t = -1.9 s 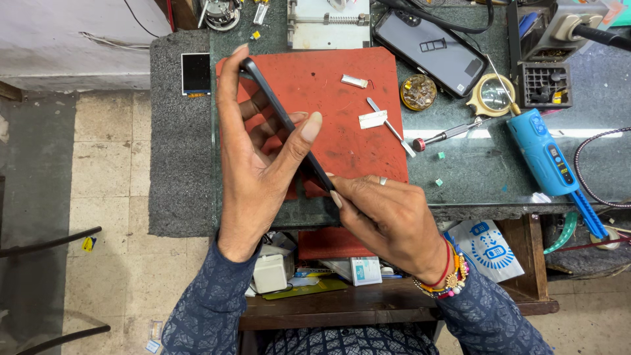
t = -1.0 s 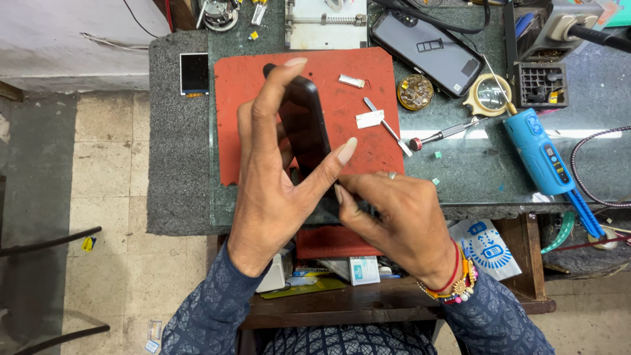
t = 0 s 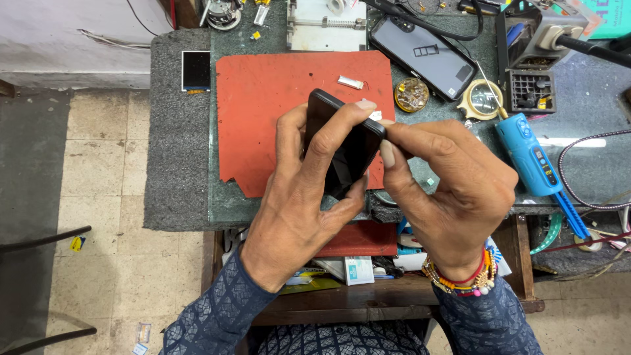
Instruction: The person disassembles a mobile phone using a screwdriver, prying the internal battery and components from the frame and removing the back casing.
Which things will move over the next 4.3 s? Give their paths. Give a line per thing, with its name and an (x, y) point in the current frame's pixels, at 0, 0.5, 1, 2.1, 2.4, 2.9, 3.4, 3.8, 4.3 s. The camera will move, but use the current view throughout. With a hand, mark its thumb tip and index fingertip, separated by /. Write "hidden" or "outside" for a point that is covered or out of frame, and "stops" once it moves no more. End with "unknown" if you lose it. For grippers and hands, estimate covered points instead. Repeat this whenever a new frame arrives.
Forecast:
black smartphone body: (343, 143) (352, 149) (373, 173) (301, 121) (299, 125) (311, 117) (299, 96) (316, 108) (305, 109)
dark phone back casing: (355, 128) (362, 133) (382, 161) (303, 120) (301, 123) (321, 117) (320, 113) (320, 110) (319, 106)
left hand: (367, 182)/(364, 106) (367, 195)/(381, 131) (378, 207)/(358, 127) (291, 116)/(253, 59) (314, 129)/(260, 64) (353, 142)/(310, 61) (319, 128)/(264, 47) (334, 136)/(284, 57) (332, 138)/(298, 43)
right hand: (383, 138)/(390, 118) (406, 161)/(406, 158) (412, 174)/(389, 149) (356, 176)/(362, 169) (347, 182)/(353, 178) (350, 183)/(356, 170) (351, 151)/(354, 136) (353, 168)/(353, 145) (348, 156)/(350, 135)

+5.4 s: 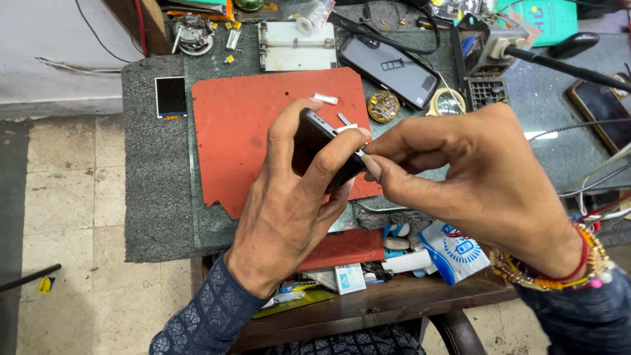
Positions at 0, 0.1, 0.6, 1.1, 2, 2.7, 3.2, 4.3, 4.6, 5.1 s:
black smartphone body: (325, 148) (330, 151) (332, 168) (337, 171) (278, 152) (296, 157) (280, 170) (260, 167) (258, 167) (258, 177)
dark phone back casing: (331, 136) (338, 140) (345, 158) (323, 158) (288, 157) (308, 155) (294, 165) (256, 157) (249, 157) (254, 166)
left hand: (347, 186)/(362, 132) (347, 187)/(365, 133) (346, 184)/(322, 119) (351, 182)/(302, 108) (287, 151)/(229, 87) (309, 164)/(248, 82) (301, 203)/(219, 96) (281, 204)/(223, 102) (280, 210)/(224, 104) (274, 222)/(228, 111)
right hand: (376, 169)/(372, 156) (378, 172)/(370, 154) (357, 171)/(368, 153) (334, 137)/(330, 115) (334, 199)/(336, 193) (343, 208)/(345, 195) (315, 233)/(320, 161) (298, 232)/(300, 163) (275, 239)/(271, 158) (269, 245)/(261, 176)

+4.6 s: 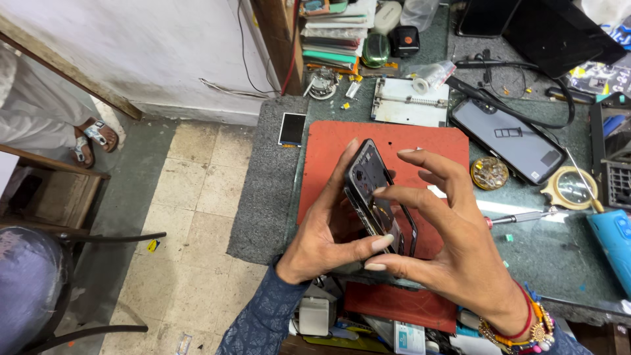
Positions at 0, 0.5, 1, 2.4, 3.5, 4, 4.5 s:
black smartphone body: (370, 202) (369, 211) (367, 227) (370, 211) (349, 205) (328, 198) (326, 203)
dark phone back casing: (380, 197) (384, 206) (379, 217) (386, 202) (480, 158) stops
left hand: (381, 244)/(349, 145) (374, 253)/(351, 151) (366, 264)/(347, 155) (373, 243)/(341, 141) (315, 184)/(346, 155) (283, 177)/(332, 149) (276, 182)/(325, 147)
right hand: (373, 268)/(385, 198) (368, 272)/(375, 212) (359, 286)/(372, 214) (378, 289)/(395, 182) unknown

